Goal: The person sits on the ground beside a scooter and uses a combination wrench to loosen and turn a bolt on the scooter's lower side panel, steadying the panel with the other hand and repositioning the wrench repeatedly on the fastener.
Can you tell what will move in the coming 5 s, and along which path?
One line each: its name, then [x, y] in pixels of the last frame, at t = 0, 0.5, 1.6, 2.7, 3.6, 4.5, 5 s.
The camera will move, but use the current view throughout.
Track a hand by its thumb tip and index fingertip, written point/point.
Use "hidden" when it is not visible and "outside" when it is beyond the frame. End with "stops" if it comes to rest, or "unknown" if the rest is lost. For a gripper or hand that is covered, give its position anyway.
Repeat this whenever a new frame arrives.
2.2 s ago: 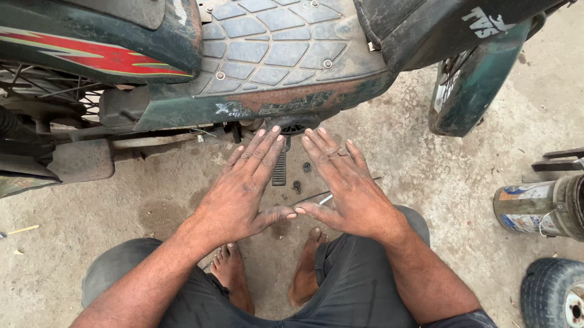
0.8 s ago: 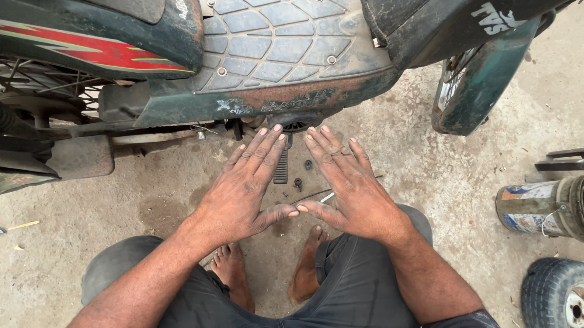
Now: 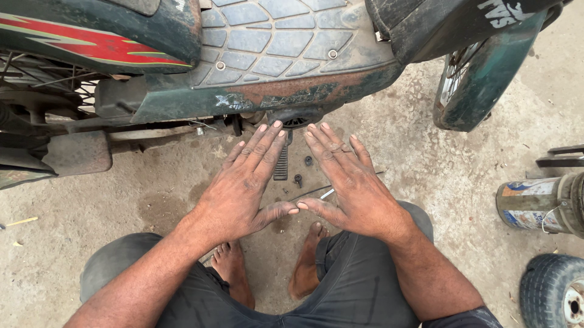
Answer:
long silver ring wrench: [326, 196] [326, 196] [326, 196] [360, 115] [279, 90] [270, 96] [282, 48]
small silver bolt: [220, 66] [220, 66] [220, 66] [220, 66] [227, 64] stops
left hand: [298, 214]/[280, 133] [295, 210]/[279, 131] [174, 193]/[166, 193] [220, 103]/[230, 96] [224, 101]/[243, 74] [229, 101]/[253, 68] [222, 98]/[247, 71]
right hand: [301, 209]/[312, 136] [301, 204]/[313, 134] [345, 216]/[347, 212] [354, 117]/[349, 92] [250, 90]/[229, 56] [252, 86]/[240, 61] [249, 56]/[228, 42]

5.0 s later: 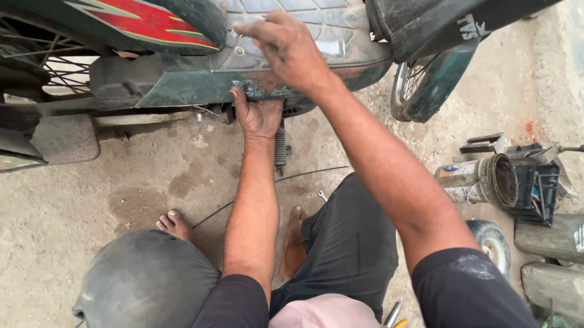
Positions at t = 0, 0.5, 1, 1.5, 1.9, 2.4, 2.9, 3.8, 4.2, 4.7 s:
long silver ring wrench: [290, 39] [292, 59] [267, 90] [238, 102] [294, 46] [281, 83] [262, 105] [286, 56] [281, 79] [290, 72]
left hand: [228, 84]/[249, 59] [230, 87]/[250, 60] [229, 86]/[253, 62] [233, 75]/[258, 51] [232, 86]/[253, 60] [231, 85]/[256, 60] [230, 84]/[252, 65] stops
right hand: [260, 45]/[243, 29] [254, 73]/[239, 49] [254, 74]/[251, 59] [229, 75]/[243, 41] [265, 51]/[243, 40] [249, 73]/[238, 47] [249, 81]/[248, 52] [260, 52]/[241, 47] [252, 60]/[249, 39] [257, 73]/[245, 50]

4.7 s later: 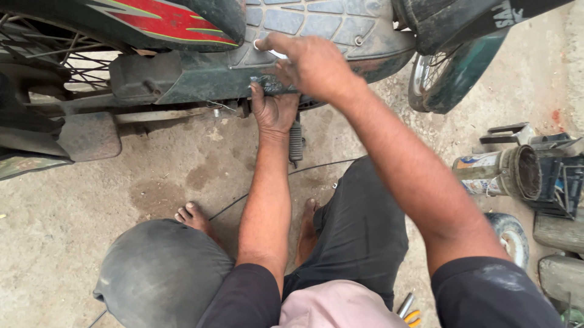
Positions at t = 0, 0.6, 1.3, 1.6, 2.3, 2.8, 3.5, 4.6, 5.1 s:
long silver ring wrench: [308, 66] [265, 98] [312, 50] [270, 99] [265, 100] [310, 51] [308, 44] [275, 98] [305, 62]
left hand: [247, 80]/[267, 58] [248, 68]/[269, 52] [249, 82]/[268, 54] [249, 73]/[267, 57] [252, 69]/[273, 53] [248, 80]/[267, 55] [250, 80]/[268, 57] [247, 80]/[268, 55] [236, 89]/[259, 63]
right hand: [274, 67]/[262, 44] [256, 67]/[263, 44] [285, 44]/[266, 30] [258, 72]/[262, 49] [257, 71]/[262, 54] [284, 41]/[268, 19] [279, 41]/[260, 24] [262, 74]/[265, 51] [279, 61]/[262, 39]

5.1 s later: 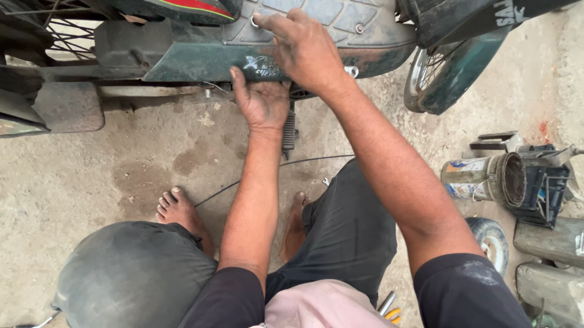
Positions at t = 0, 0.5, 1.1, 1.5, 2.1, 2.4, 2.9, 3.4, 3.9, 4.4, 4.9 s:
long silver ring wrench: [303, 46] outside [287, 76] [266, 80] [274, 81] [309, 26] [302, 51] [272, 79] [297, 59] [307, 17] [303, 49]
right hand: [276, 43]/[260, 17] [282, 14]/[258, 6] [265, 41]/[264, 20] [255, 46]/[261, 34] [258, 54]/[258, 33] [277, 40]/[259, 18] [261, 44]/[248, 16] [261, 53]/[262, 33] [274, 46]/[258, 20] [282, 17]/outside [275, 43]/[256, 15]

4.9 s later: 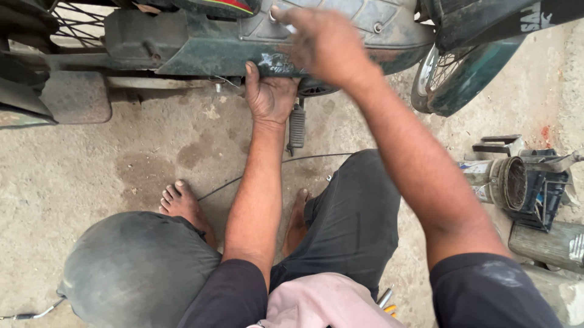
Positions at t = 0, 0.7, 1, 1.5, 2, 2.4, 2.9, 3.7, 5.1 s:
long silver ring wrench: [319, 46] [317, 50] [323, 46] [326, 25] [278, 78] [333, 32] [326, 28] [333, 18] [269, 76]
right hand: [291, 40]/[273, 10] [286, 37]/[271, 12] [302, 39]/[286, 8] [291, 28]/[277, 10] [273, 42]/[280, 23] [310, 20]/outside [295, 37]/[274, 11] [304, 24]/[283, 3] [264, 45]/[266, 14]

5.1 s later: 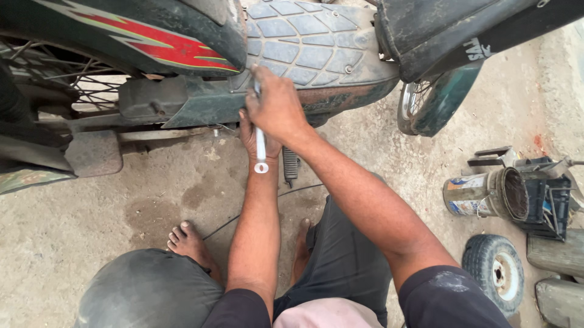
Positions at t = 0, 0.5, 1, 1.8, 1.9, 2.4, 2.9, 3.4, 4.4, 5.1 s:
long silver ring wrench: [259, 118] [275, 120] [306, 61] [269, 123] [260, 123] [295, 98] [305, 73] [284, 105] [304, 87] [275, 119]
right hand: [252, 93]/[251, 69] [263, 84]/[264, 70] [287, 66]/[263, 63] [254, 93]/[256, 74] [252, 93]/[256, 73] [273, 87]/[258, 65] [285, 75]/[265, 60] [259, 91]/[249, 64] [280, 95]/[266, 65] [258, 94]/[255, 78]

